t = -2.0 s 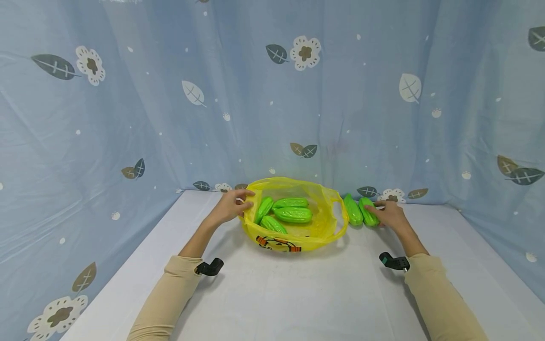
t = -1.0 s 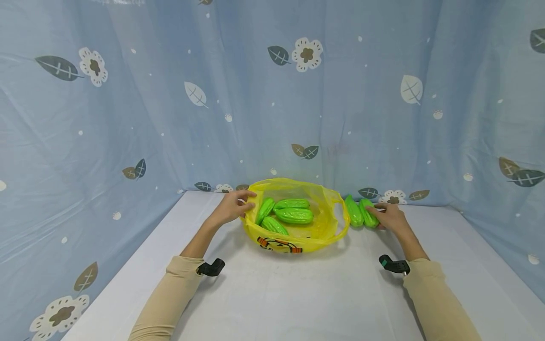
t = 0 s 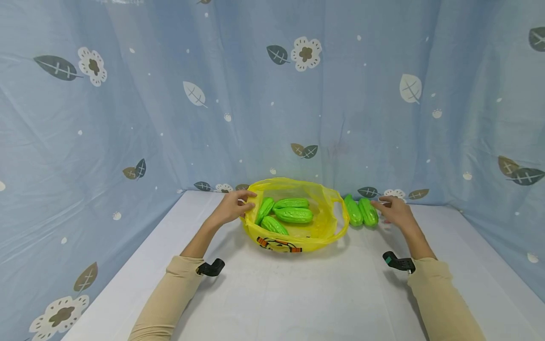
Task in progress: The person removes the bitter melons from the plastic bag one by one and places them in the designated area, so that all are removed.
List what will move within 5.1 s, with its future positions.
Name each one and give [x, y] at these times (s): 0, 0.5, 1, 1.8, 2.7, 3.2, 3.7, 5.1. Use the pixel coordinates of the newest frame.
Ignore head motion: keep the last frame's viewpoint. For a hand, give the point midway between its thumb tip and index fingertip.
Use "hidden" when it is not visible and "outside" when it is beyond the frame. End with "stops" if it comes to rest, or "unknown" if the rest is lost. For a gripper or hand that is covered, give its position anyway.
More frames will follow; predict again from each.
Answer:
right hand: [377, 201] [376, 195] [373, 190] [363, 187] [351, 190] [345, 194] [338, 197] [324, 203]

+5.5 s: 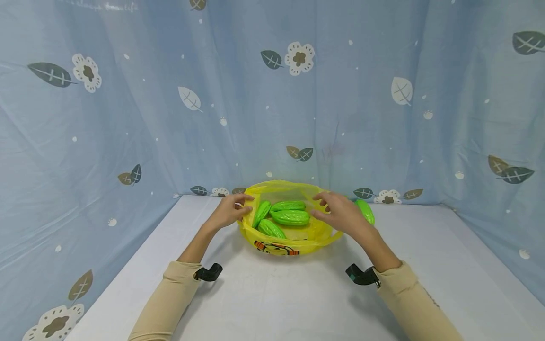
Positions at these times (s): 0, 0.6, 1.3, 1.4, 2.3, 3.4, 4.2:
right hand: [311, 208] [298, 214] [285, 222] [284, 223] [279, 228] [270, 229] [268, 231]

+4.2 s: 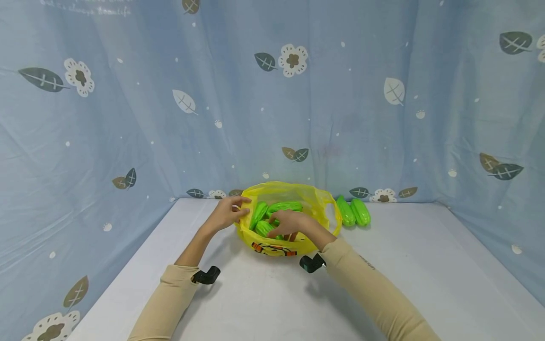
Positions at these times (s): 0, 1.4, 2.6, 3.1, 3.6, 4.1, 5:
green bitter melon: [269, 230] [269, 230] [272, 230] [275, 227] [281, 224] [291, 221] [305, 218]
right hand: [265, 232] [264, 231] [267, 230] [270, 224] [276, 219] [287, 214] [303, 210]

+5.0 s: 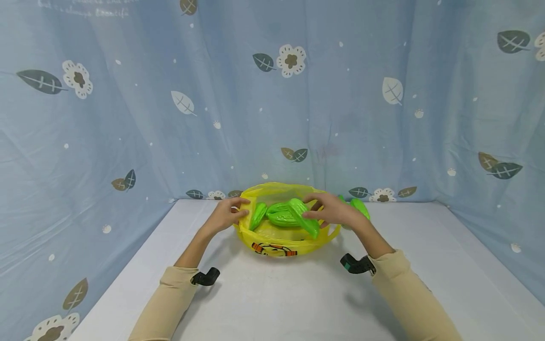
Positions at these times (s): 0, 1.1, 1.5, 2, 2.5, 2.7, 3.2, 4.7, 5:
green bitter melon: [304, 218] [331, 210] [339, 208] [349, 206] [357, 205] [362, 203] [370, 204] [377, 210] [376, 212]
right hand: [302, 211] [332, 204] [340, 201] [351, 198] [359, 196] [366, 196] [374, 196] [383, 204] [382, 207]

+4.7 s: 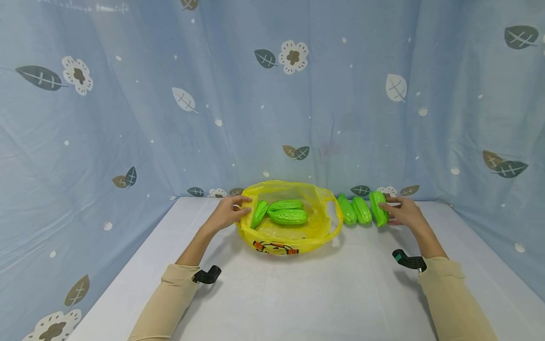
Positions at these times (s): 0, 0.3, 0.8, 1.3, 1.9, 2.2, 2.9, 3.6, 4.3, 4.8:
right hand: [385, 203] [384, 206] [385, 207] [385, 207] [384, 207] [384, 207] [384, 206] [384, 199] [375, 192] [367, 191]

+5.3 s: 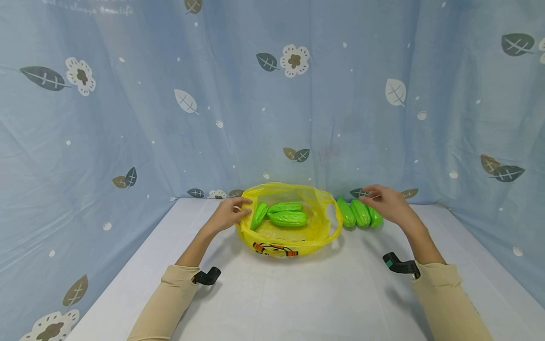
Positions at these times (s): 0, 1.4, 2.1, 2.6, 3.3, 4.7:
right hand: [360, 195] [342, 206] [334, 210] [327, 214] [318, 221] [297, 221]

